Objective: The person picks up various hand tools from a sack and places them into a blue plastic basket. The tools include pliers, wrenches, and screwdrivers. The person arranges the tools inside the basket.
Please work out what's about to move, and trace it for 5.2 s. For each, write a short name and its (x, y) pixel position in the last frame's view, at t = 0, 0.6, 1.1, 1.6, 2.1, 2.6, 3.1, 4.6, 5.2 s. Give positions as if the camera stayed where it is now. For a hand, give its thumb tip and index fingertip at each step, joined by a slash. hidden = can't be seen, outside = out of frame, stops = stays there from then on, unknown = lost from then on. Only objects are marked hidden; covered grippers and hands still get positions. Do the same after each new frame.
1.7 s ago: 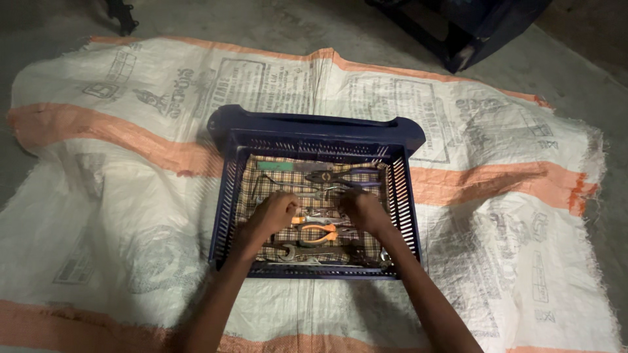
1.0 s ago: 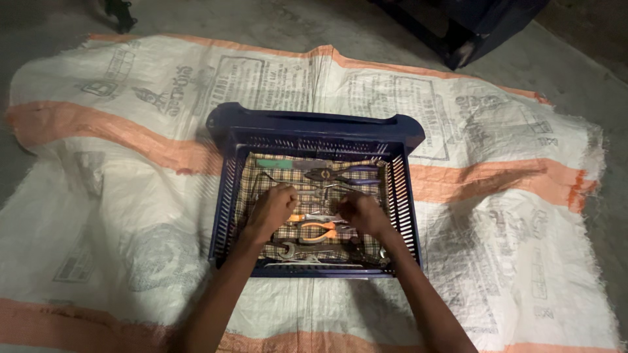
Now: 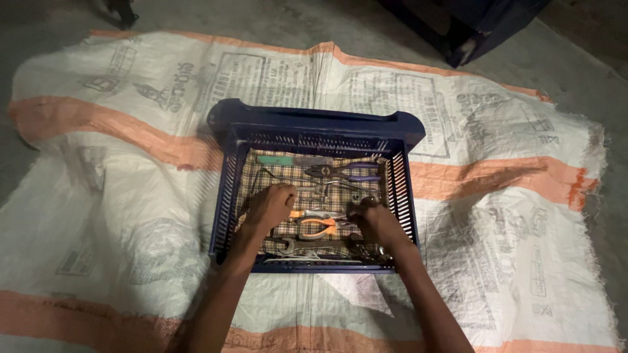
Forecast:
left hand: (289, 200)/(291, 200) (292, 206)/(290, 208) (297, 213)/(295, 214) (295, 211)/(290, 213) (289, 200)/(286, 195) (298, 202)/(303, 198) (308, 208)/(309, 203) (284, 194)/(288, 185) (281, 193)/(289, 192)
right hand: (353, 218)/(350, 215) (345, 210)/(343, 204) (337, 215)/(338, 213) (337, 202)/(344, 207) (360, 199)/(357, 193) (385, 181)/(383, 187) (369, 201)/(364, 191) (347, 204)/(349, 195) (342, 198)/(342, 193)

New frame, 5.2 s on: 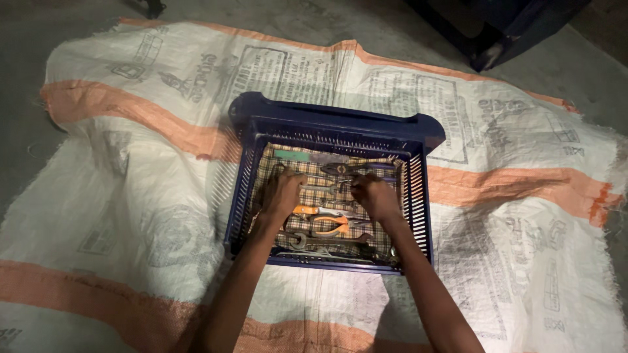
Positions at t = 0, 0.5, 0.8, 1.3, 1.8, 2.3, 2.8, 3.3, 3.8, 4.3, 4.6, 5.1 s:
left hand: (296, 187)/(303, 185) (297, 188)/(304, 184) (300, 189)/(303, 187) (303, 191)/(302, 188) (303, 193)/(302, 187) (306, 193)/(303, 189) (310, 193)/(308, 191) (286, 180)/(287, 166) (274, 178)/(279, 158) (279, 177)/(283, 166) (278, 176)/(285, 177) (283, 183)/(289, 181)
right hand: (356, 194)/(357, 189) (361, 188)/(361, 184) (373, 187)/(375, 182) (379, 194)/(377, 184) (379, 191)/(378, 183) (379, 190)/(379, 184) (379, 189)/(385, 179) (351, 189)/(349, 179) (333, 183)/(332, 176) (338, 182)/(337, 176) (365, 178)/(363, 171) (366, 180)/(364, 173)

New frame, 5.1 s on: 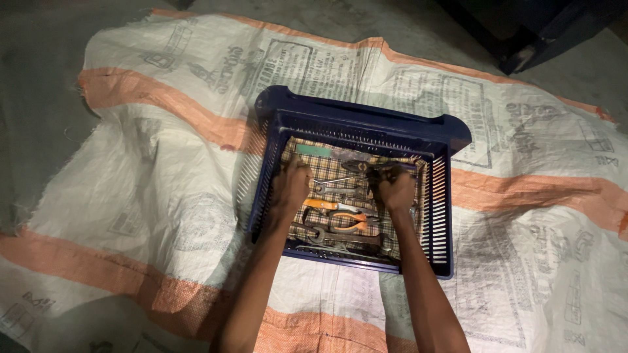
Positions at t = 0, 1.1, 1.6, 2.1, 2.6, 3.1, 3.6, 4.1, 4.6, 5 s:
left hand: (303, 178)/(310, 177) (310, 173)/(311, 172) (310, 174)/(311, 171) (309, 175)/(310, 173) (319, 195)/(312, 192) (288, 176)/(291, 164) (294, 168)/(296, 169) (324, 161)/(331, 156) (291, 189)/(293, 191) (301, 193)/(294, 189)
right hand: (386, 180)/(385, 173) (360, 189)/(369, 193) (370, 188)/(369, 172) (370, 188)/(369, 174) (354, 198)/(358, 187) (363, 190)/(365, 183) (367, 192)/(364, 182) (367, 196)/(365, 181) (362, 194)/(363, 184) (362, 194)/(365, 187)

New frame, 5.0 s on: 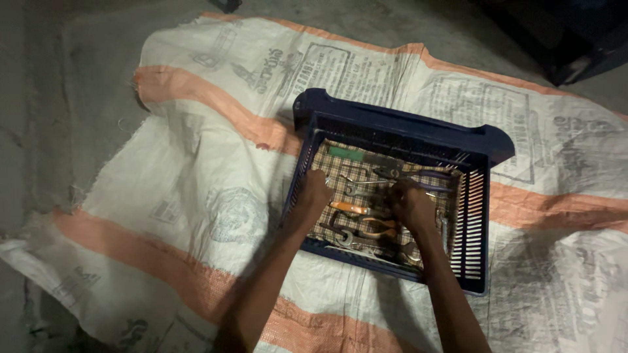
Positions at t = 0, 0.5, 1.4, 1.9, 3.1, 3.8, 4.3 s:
orange-handled knife: (360, 210) (360, 210) (353, 190) (346, 189) (328, 185) (329, 177) hidden
small silver wrench: (325, 181) (325, 161) (323, 170) stops
left hand: (329, 191)/(322, 187) (324, 177)/(326, 177) (323, 184)/(328, 180) (344, 198)/(347, 191) (326, 197)/(322, 191) (329, 199)/(329, 205) (332, 176)/(332, 181)
right hand: (391, 196)/(394, 189) (392, 201)/(393, 189) (380, 204)/(376, 197) (368, 185)/(361, 181) (385, 179)/(383, 170) (407, 214)/(404, 210) (412, 222)/(409, 204)

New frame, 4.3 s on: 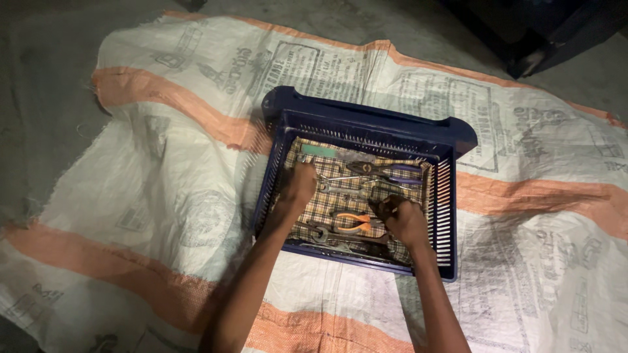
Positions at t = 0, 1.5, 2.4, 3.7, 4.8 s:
dark curved metal tool: hidden (321, 215) (326, 200) stops
left hand: (310, 176)/(310, 180) (316, 218)/(319, 218) (311, 206)/(308, 207) (331, 217)/(329, 219) (337, 231)/(345, 209)
right hand: (391, 217)/(387, 200) (390, 225)/(392, 219) (390, 219)/(389, 220) (397, 222)/(407, 228) (405, 220)/(409, 216)

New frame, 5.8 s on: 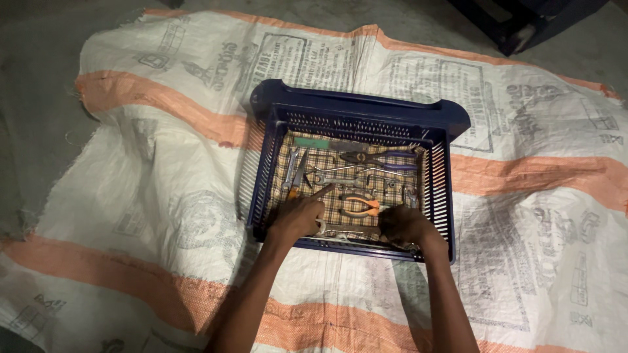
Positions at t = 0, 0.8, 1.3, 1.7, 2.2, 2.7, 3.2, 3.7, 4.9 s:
large rusty open-end wrench: (352, 229) (365, 221) stops
left hand: (314, 224)/(314, 219) (324, 207)/(330, 199) (310, 221)/(315, 219) (303, 219)/(305, 218) (312, 208)/(315, 205) (312, 204)/(329, 190) (320, 220)/(333, 215) (330, 221)/(334, 216) (328, 216)/(329, 216)
right hand: (384, 234)/(381, 217) (400, 217)/(406, 221) (397, 218)/(406, 224) (397, 226)/(400, 229) (396, 217)/(403, 228) (392, 212)/(406, 224) (391, 214)/(394, 210) (391, 215)/(395, 207) (401, 206)/(398, 204)

